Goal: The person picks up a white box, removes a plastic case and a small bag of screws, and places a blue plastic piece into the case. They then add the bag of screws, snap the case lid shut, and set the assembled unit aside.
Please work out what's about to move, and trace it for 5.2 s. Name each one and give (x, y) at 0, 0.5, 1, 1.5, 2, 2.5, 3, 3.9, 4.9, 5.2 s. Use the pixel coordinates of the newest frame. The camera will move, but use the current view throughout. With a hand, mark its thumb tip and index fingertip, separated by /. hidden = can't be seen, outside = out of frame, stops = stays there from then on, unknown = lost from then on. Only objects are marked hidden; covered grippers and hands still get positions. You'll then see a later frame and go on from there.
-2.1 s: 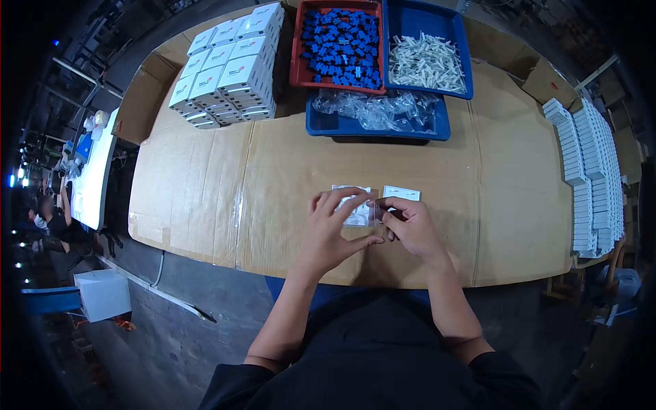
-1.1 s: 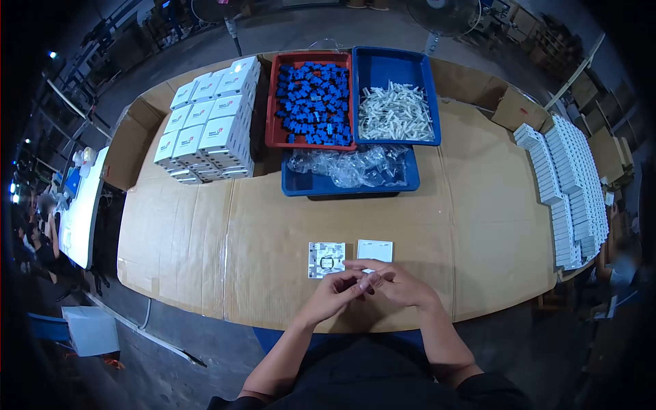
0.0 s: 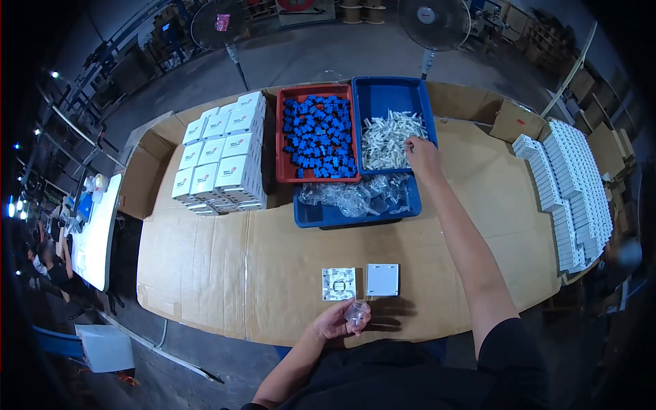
small clear plastic bag: (356, 313) (351, 282) (356, 274) (352, 276) (356, 274) (366, 278) (342, 286) (348, 263) (349, 274) (345, 269)
small metal screw: (407, 147) (407, 191) (357, 257) hidden hidden hidden hidden hidden hidden hidden
white wall anchor: hidden hidden hidden hidden hidden hidden (396, 152) (389, 211) (349, 268) hidden
left hand: (349, 296)/(367, 310) (339, 265)/(364, 270) (352, 258)/(370, 264) (347, 261)/(366, 265) (351, 261)/(374, 263) (357, 267)/(375, 273) (333, 273)/(355, 277) (332, 252)/(361, 255) (340, 262)/(360, 267) (336, 259)/(357, 264)
right hand: (410, 148)/(408, 143) (409, 195)/(406, 192) (369, 260)/(362, 257) (352, 267)/(349, 268) (350, 260)/(343, 263) (357, 274)/(359, 278) (398, 155)/(396, 150) (394, 207)/(392, 199) (352, 267)/(349, 265) (343, 261)/(343, 266)

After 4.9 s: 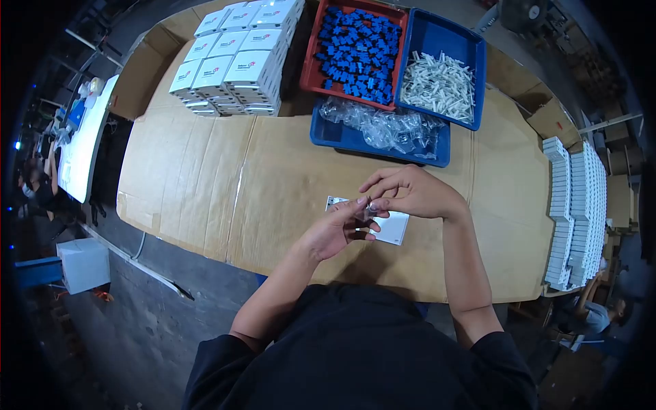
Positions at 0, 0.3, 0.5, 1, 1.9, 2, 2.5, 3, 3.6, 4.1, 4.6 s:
small clear plastic bag: (367, 212) (365, 206) (362, 205) (356, 210) (352, 188) (355, 188) (377, 197) (378, 203) (359, 219) (364, 199) (356, 183)
small metal screw: hidden hidden hidden hidden (448, 89) (442, 94) (388, 179) (379, 193) hidden hidden hidden
left hand: (360, 195)/(379, 207) (355, 191)/(376, 203) (353, 190)/(375, 201) (342, 195)/(369, 201) (331, 175)/(369, 169) (332, 175)/(369, 170) (361, 179)/(391, 186) (359, 186)/(387, 193) (342, 203)/(373, 207) (341, 189)/(379, 185) (339, 180)/(368, 168)
right hand: (376, 206)/(370, 203) (368, 196)/(363, 202) (364, 199)/(358, 203) (429, 119)/(427, 116) (442, 85)/(442, 83) (441, 94)/(440, 90) (398, 175)/(397, 169) (389, 194)/(376, 199) (437, 112)/(432, 110) (457, 97)/(458, 91) (449, 93)/(450, 89)

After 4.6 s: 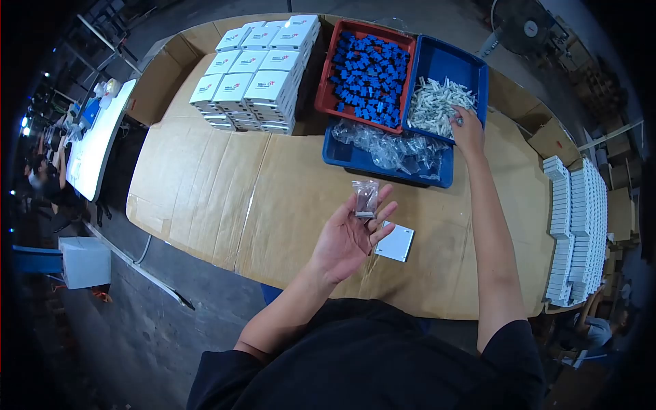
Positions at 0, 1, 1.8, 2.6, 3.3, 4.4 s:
small clear plastic bag: (365, 199) (373, 196) (394, 217) (396, 222) (373, 244) (378, 219)
white wall anchor: hidden (459, 116) (401, 205) hidden hidden hidden
thin white plastic stick: hidden hidden hidden hidden (461, 134) (397, 204)
left hand: (350, 196)/(377, 186) (350, 186)/(385, 182) (381, 203)/(402, 209) (379, 206)/(400, 215) (377, 240)/(381, 228) (368, 199)/(389, 205)
right hand: (453, 117)/(453, 113) (455, 117)/(457, 113) (406, 209)/(405, 202) (407, 210)/(392, 216) (459, 133)/(466, 135) (411, 204)/(413, 199)

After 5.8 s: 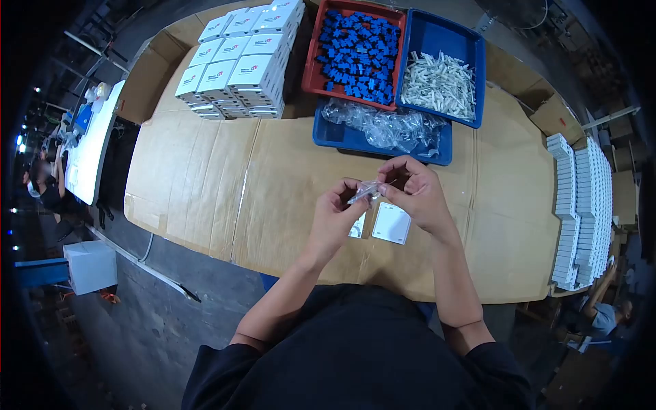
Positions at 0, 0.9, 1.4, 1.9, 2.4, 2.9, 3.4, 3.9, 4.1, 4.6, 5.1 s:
small clear plastic bag: (365, 192) (370, 185) (376, 191) (377, 194) (378, 201) (381, 199) (376, 201) (365, 191) (365, 190) (378, 192) (371, 197)
left hand: (369, 198)/(367, 190) (370, 195)/(371, 181) (365, 184)/(365, 177) (364, 186)/(366, 183) (366, 190)/(366, 185) (371, 192)/(369, 185) (370, 187)/(372, 185) (342, 178)/(358, 184) (342, 185)/(359, 185) (357, 193)/(357, 191) (355, 202)/(355, 196)
right hand: (381, 188)/(381, 172) (387, 184)/(387, 173) (389, 187)/(388, 172) (390, 189)/(389, 185) (387, 192)/(387, 189) (382, 193)/(381, 187) (382, 189)/(379, 185) (377, 193)/(368, 185) (379, 204)/(368, 194) (381, 206)/(377, 174) (368, 209)/(364, 185)

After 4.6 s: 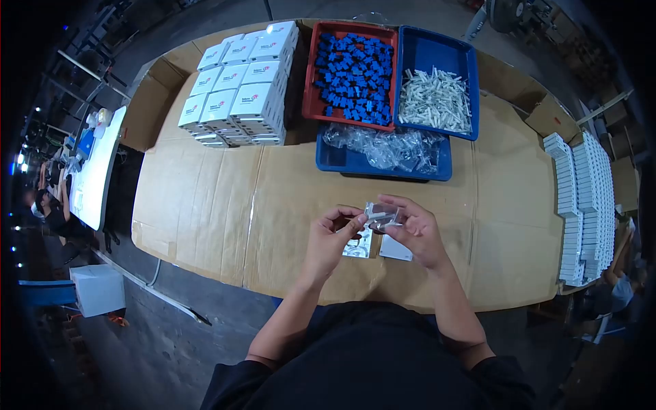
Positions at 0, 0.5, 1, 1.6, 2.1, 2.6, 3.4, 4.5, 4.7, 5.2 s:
small clear plastic bag: (382, 215) (376, 220) (370, 218) (371, 217) (361, 225) (352, 237) stops
left hand: (362, 217)/(362, 215) (362, 225)/(361, 219) (358, 225)/(359, 216) (365, 228)/(363, 212) (353, 231)/(354, 218) (343, 245)/(345, 239) (338, 257)/(339, 237) (348, 256)/(332, 216) stops
right hand: (386, 229)/(380, 197) (374, 231)/(369, 208) (378, 220)/(373, 222) (384, 222)/(380, 202) (375, 228)/(371, 217) (363, 244)/(365, 238) (358, 241)/(359, 237) (373, 160)/(375, 157) (370, 73)/(370, 72) (354, 40)/(357, 35)

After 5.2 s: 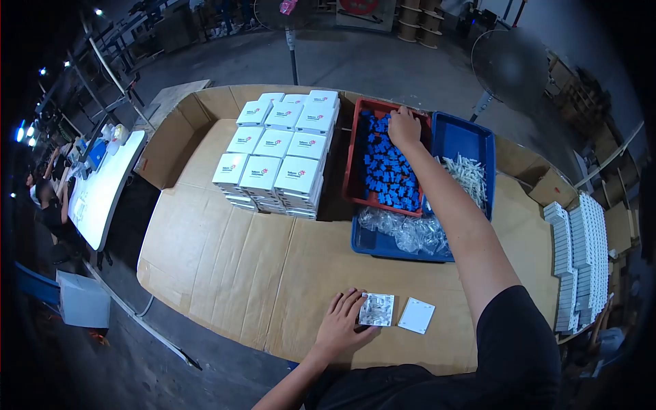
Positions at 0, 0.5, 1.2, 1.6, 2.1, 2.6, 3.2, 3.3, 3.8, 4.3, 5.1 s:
small clear plastic bag: (376, 311) (376, 311) (376, 311) (376, 311) (376, 311) (376, 311) (376, 311) (376, 311) (375, 313) (372, 309) (390, 320)
white square case lid: (416, 316) (416, 316) (416, 316) (416, 316) (416, 316) (416, 316) (416, 315) (416, 316) (427, 301) (436, 297) (424, 295)
small blue plastic piece: hidden (404, 122) (415, 252) (395, 294) (367, 300) (364, 299) (367, 297) (368, 296) (380, 299) (391, 323) (411, 330)
left hand: (377, 326)/(364, 296) (377, 327)/(363, 297) (376, 328)/(365, 297) (376, 325)/(362, 292) (374, 325)/(359, 290) (372, 325)/(359, 290) (385, 334)/(359, 301) (389, 331)/(361, 302) (379, 328)/(353, 298) (350, 304)/(383, 293) (368, 306)/(411, 303)
right hand: (392, 121)/(394, 116) (402, 123)/(403, 117) (415, 258)/(412, 245) (389, 301)/(391, 287) (371, 306)/(370, 294) (371, 307)/(369, 295) (418, 334)/(421, 313) (420, 335)/(422, 318) (437, 303)/(443, 286) (447, 302)/(437, 274) (450, 284)/(402, 275)

